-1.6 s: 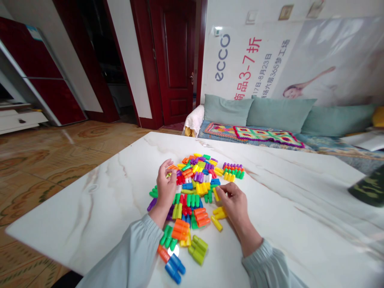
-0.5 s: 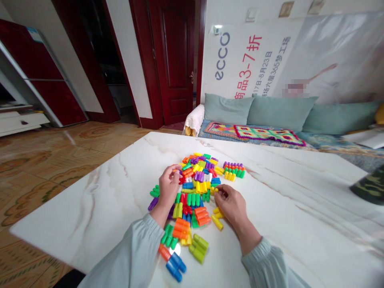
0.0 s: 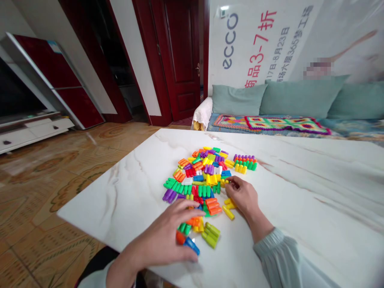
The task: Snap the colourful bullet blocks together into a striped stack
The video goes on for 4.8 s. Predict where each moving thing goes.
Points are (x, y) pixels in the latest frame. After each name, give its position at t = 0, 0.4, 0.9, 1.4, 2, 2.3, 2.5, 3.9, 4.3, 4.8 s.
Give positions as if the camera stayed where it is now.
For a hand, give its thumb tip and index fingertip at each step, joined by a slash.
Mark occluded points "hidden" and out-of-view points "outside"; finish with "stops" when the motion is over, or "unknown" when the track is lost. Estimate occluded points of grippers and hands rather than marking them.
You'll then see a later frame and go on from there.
yellow two-peg block: (199, 226) (199, 226) (198, 223) (196, 206) (193, 188) (207, 183) (208, 185) (197, 167) (199, 171) hidden
blue multi-peg block: hidden hidden hidden hidden (203, 179) (219, 177) (219, 179) (199, 180) stops
blue two-peg block: (192, 246) (192, 239) hidden hidden (184, 226) stops
orange three-peg block: (194, 221) (193, 215) (191, 225) (191, 225) hidden hidden hidden (185, 211) stops
left hand: (196, 256)/(203, 215) (197, 238)/(205, 220) (196, 226)/(203, 222) (194, 219)/(198, 222) (192, 191)/(196, 187) (206, 184)/(213, 180) (207, 188)/(213, 182) (194, 173)/(195, 163) (193, 172)/(196, 167) (197, 183)/(205, 173)
right hand: (228, 185)/(226, 182) (228, 184)/(226, 182) (228, 185)/(226, 183) (228, 185)/(226, 183) (225, 181)/(224, 175) (219, 186)/(221, 169) (220, 184)/(220, 173) (215, 186)/(212, 172) (238, 176)/(236, 171) (222, 188)/(215, 172)

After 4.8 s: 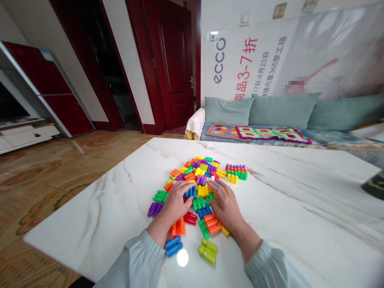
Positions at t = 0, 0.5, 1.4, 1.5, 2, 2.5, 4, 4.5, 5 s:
yellow two-peg block: hidden hidden (189, 185) (189, 183) hidden hidden (188, 183) (189, 183) (200, 193)
yellow three-peg block: (203, 191) (205, 191) (233, 180) (232, 180) hidden hidden hidden hidden hidden
left hand: (189, 196)/(197, 184) (178, 181)/(180, 177) (190, 191)/(192, 182) (194, 196)/(195, 185) (189, 196)/(193, 183) (189, 195)/(192, 183) (185, 185)/(188, 176) (186, 185)/(188, 177) (196, 195)/(198, 190)
right hand: (214, 200)/(207, 183) (215, 201)/(207, 187) (231, 184)/(233, 182) (228, 184)/(231, 182) (229, 189)/(226, 185) (223, 200)/(220, 195) (245, 183)/(243, 179) (245, 182)/(244, 177) (205, 199)/(203, 193)

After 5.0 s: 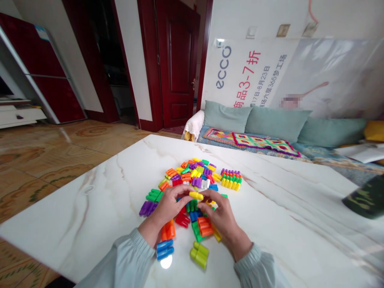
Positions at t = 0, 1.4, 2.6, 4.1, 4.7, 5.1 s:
yellow two-peg block: (196, 195) (243, 189) hidden (243, 188) stops
left hand: (192, 197)/(194, 193) (193, 199)/(194, 196) (188, 192)/(190, 193) (181, 187)/(190, 183) (185, 186)/(189, 182) (187, 180)/(186, 184)
right hand: (200, 202)/(199, 196) (247, 189)/(245, 186) (239, 185)/(239, 188) (212, 193)/(212, 199) stops

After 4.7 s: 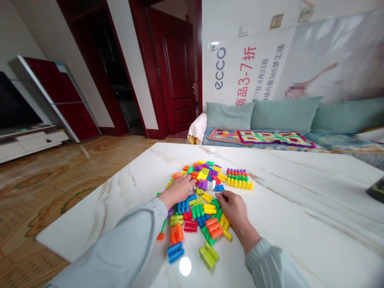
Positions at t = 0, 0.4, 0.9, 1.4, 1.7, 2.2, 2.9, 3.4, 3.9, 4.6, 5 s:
blue multi-peg block: (182, 207) (182, 207) (182, 207) (182, 207) (182, 207) (182, 207) (182, 207) (184, 199) hidden hidden hidden
left hand: (191, 189)/(195, 184) (192, 183)/(192, 187) (200, 168)/(200, 163) (199, 163)/(200, 166) (200, 175)/(198, 177) (174, 196)/(181, 191) (193, 238)/(192, 214) (184, 203)/(189, 189) (185, 192)/(187, 189) (201, 227)/(204, 210) (199, 221)/(204, 215)

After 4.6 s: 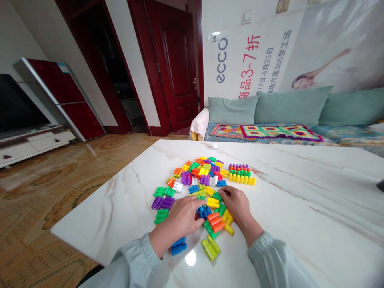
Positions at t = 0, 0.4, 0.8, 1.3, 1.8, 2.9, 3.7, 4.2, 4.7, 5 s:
blue multi-peg block: hidden hidden hidden (199, 187) (198, 184) (206, 187) (250, 177) (246, 185) stops
blue three-peg block: (204, 212) (204, 211) (198, 197) (214, 187) (232, 177) (234, 183) stops
left hand: (203, 221)/(207, 205) (202, 215)/(206, 210) (196, 199)/(202, 195) (209, 187)/(204, 184) (202, 186)/(202, 180) (211, 192)/(207, 182) (210, 192)/(210, 183) stops
right hand: (221, 191)/(220, 194) (221, 191)/(219, 194) (221, 191)/(219, 194) (213, 194)/(214, 194) (236, 181)/(233, 175) (239, 180)/(240, 179) (253, 180)/(253, 176) (253, 187)/(252, 182) (253, 186)/(252, 182) (254, 182)/(254, 177)

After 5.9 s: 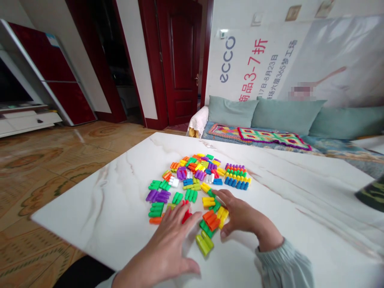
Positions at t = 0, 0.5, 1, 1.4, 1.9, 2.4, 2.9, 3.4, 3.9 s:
red two-peg block: (187, 216) (180, 211) (174, 206) (175, 204) (176, 183) (199, 184) (200, 188) (200, 188) (193, 178)
red two-peg block: hidden hidden hidden hidden hidden hidden (209, 187) (211, 186) (216, 183)
left hand: (197, 269)/(201, 214) (190, 209)/(197, 201) (183, 183)/(183, 180) (173, 209)/(180, 198) (182, 187)/(183, 177) (201, 182)/(204, 175) (210, 190)/(209, 177) (210, 191)/(209, 178) (196, 174)/(197, 178)
right hand: (223, 238)/(210, 192) (212, 203)/(208, 191) (207, 193)/(208, 191) (206, 194)/(208, 190) (206, 193)/(208, 189) (207, 191)/(207, 179) (216, 184)/(212, 187) (212, 186)/(210, 189) (217, 184)/(216, 182)

